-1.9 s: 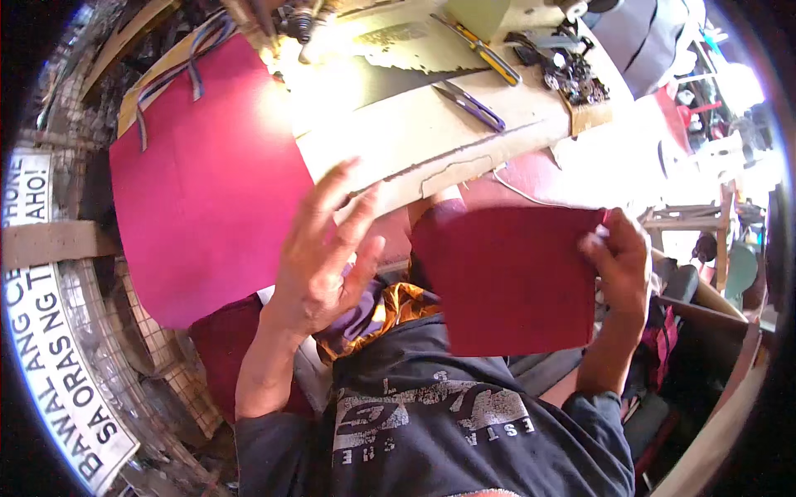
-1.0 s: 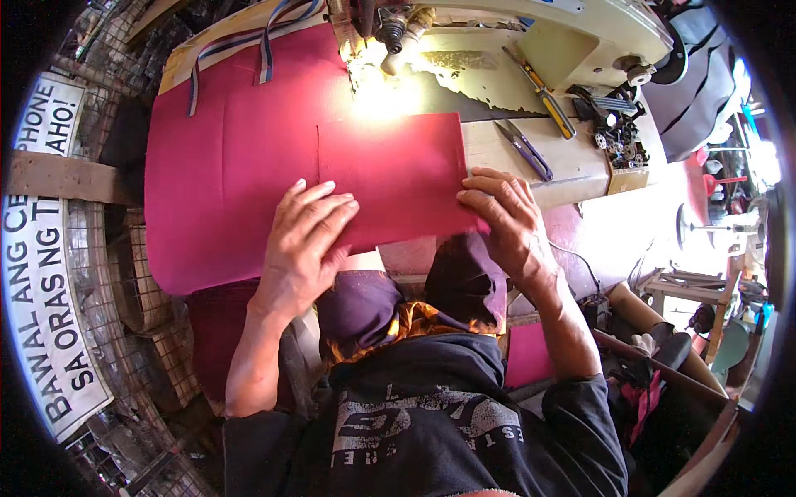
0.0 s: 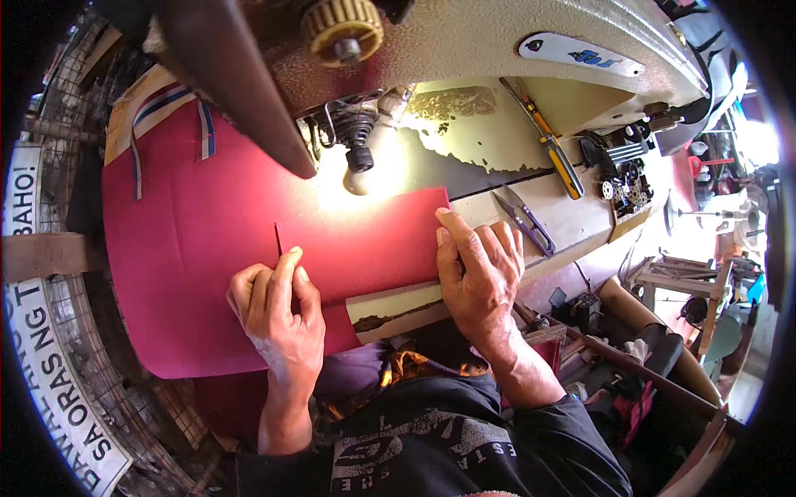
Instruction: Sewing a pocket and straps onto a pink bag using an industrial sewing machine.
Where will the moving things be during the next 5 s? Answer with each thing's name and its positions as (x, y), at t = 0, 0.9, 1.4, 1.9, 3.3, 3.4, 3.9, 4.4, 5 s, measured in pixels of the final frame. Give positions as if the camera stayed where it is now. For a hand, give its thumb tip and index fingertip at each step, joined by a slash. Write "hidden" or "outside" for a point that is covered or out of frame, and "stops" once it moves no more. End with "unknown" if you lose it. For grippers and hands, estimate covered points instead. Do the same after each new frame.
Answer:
small pink fabric pocket piece: (363, 246) (374, 248) (368, 238) (371, 240) (345, 234) (353, 228) (377, 219) (369, 234) (358, 270)
left hand: (293, 272)/(297, 249) (305, 272)/(307, 242) (452, 314)/(419, 245) (409, 343)/(373, 256) (335, 344)/(309, 282) (333, 341)/(307, 280) (355, 337)/(325, 273) (350, 331)/(317, 271) (342, 326)/(340, 309)
right hand: (440, 236)/(444, 215) (449, 236)/(450, 214) (444, 230)/(444, 207) (412, 299)/(397, 269) (339, 345)/(337, 282) (352, 334)/(353, 273) (551, 482)/(584, 456) (439, 201)/(457, 151) (446, 346)/(431, 328)

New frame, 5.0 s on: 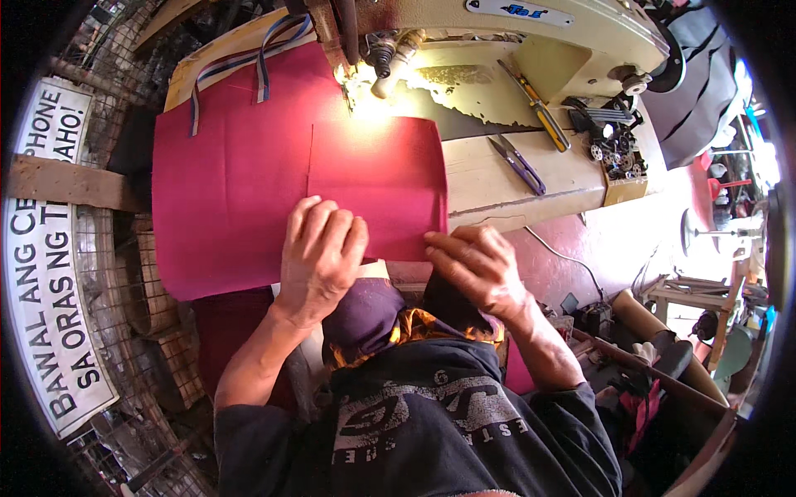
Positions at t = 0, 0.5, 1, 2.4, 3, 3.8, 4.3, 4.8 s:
small pink fabric pocket piece: (377, 188) (341, 190) (298, 227) (299, 154) (302, 155) (304, 152) stops
left hand: (357, 239)/(357, 219) (352, 259)/(358, 232) (233, 202)/(246, 190) (268, 227)/(264, 219) (270, 222)/(258, 216) (269, 230)/(267, 208) (313, 264)/(281, 229) (342, 261)/(294, 220)
right hand: (448, 275)/(435, 249) (415, 262)/(404, 212) (382, 314)/(357, 298) (303, 230)/(289, 208) (322, 243)/(286, 220) (309, 236)/(282, 216) (313, 234)/(283, 213) (351, 205)/(345, 174)

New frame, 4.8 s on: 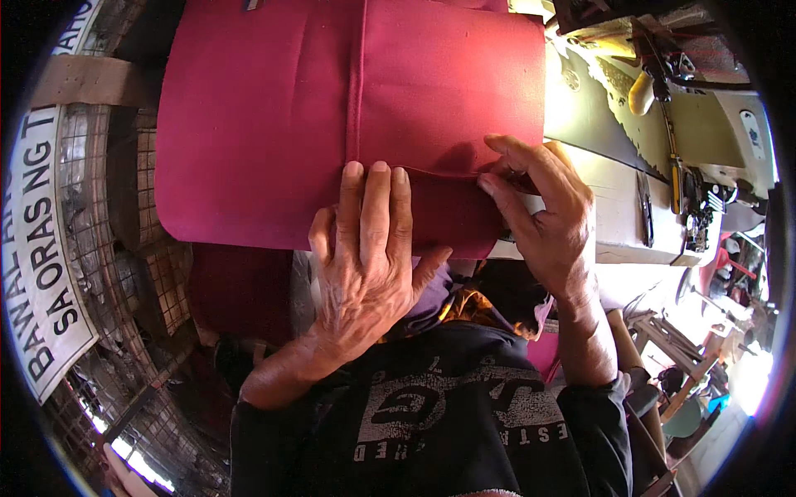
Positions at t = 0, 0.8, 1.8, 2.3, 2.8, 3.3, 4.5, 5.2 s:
small pink fabric pocket piece: (448, 87) (446, 91) (450, 92) (448, 93) (449, 92) (449, 92) (416, 86) (426, 46)
left hand: (451, 249)/(394, 174) (474, 253)/(445, 177) (473, 256)/(451, 178) (458, 254)/(459, 177) (464, 259)/(440, 177) (440, 243)/(394, 171) (232, 180)/(224, 152) (355, 21)/(356, 7)
right hand: (487, 185)/(495, 142) (479, 174)/(477, 111) (525, 172)/(526, 124) (511, 238)/(515, 196) (488, 249)/(476, 188) (503, 238)/(501, 182) (513, 274)/(520, 221) (342, 140)/(339, 112)

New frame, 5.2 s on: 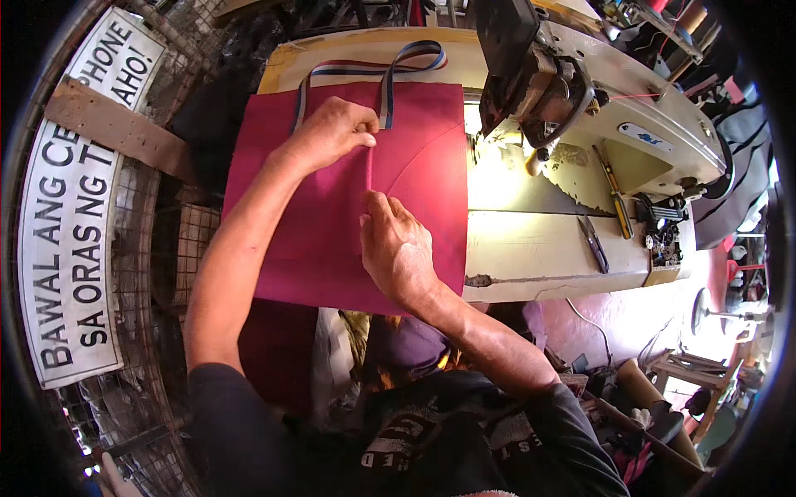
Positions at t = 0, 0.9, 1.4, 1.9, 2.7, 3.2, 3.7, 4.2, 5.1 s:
small pink fabric pocket piece: (417, 159) (394, 235) (430, 229) (434, 236) (434, 242) stops
large pink bag panel with striped strap: (346, 196) (375, 221) (426, 221) (427, 227) (425, 226) (425, 233) (429, 228) (429, 228) (422, 228)
left hand: (372, 142)/(372, 131) (391, 201)/(391, 189) (473, 182)/(468, 171) (480, 183)/(476, 174) (478, 185)/(479, 178) (452, 142)/(459, 136) (389, 205)/(388, 175) (381, 186)/(381, 176) (366, 190)/(375, 182)
right hand: (366, 222)/(364, 204) (417, 286)/(413, 250) (480, 271)/(483, 237) (487, 276)/(492, 240) (490, 280)/(493, 242) (485, 233)/(488, 197) (488, 239)/(491, 199) (487, 244)/(489, 196) (483, 252)/(488, 200)

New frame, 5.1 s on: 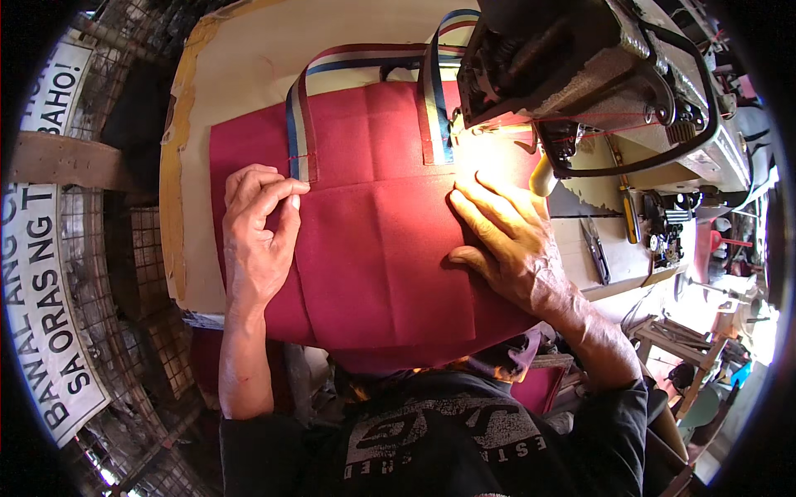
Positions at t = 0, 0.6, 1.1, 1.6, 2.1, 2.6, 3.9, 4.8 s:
small pink fabric pocket piece: (383, 261) (383, 260) (375, 263) (377, 263) (376, 249) (375, 232) (378, 225) (383, 219)
large pink bag panel with striped strap: (377, 224) (377, 225) (374, 227) (379, 227) (381, 216) (382, 202) (388, 212) (393, 209)
left hand: (296, 197)/(305, 187) (292, 203)/(301, 192) (425, 236)/(446, 190) (435, 252)/(443, 190) (449, 255)/(444, 176) (444, 236)/(445, 159) (441, 223)/(450, 158) (444, 216)/(454, 148)
right hand: (453, 263)/(458, 198) (452, 259)/(457, 199) (452, 257)/(459, 197) (455, 256)/(456, 195) (453, 246)/(456, 184) (452, 231)/(457, 172) (466, 173)/(468, 142) (477, 174)/(477, 150)

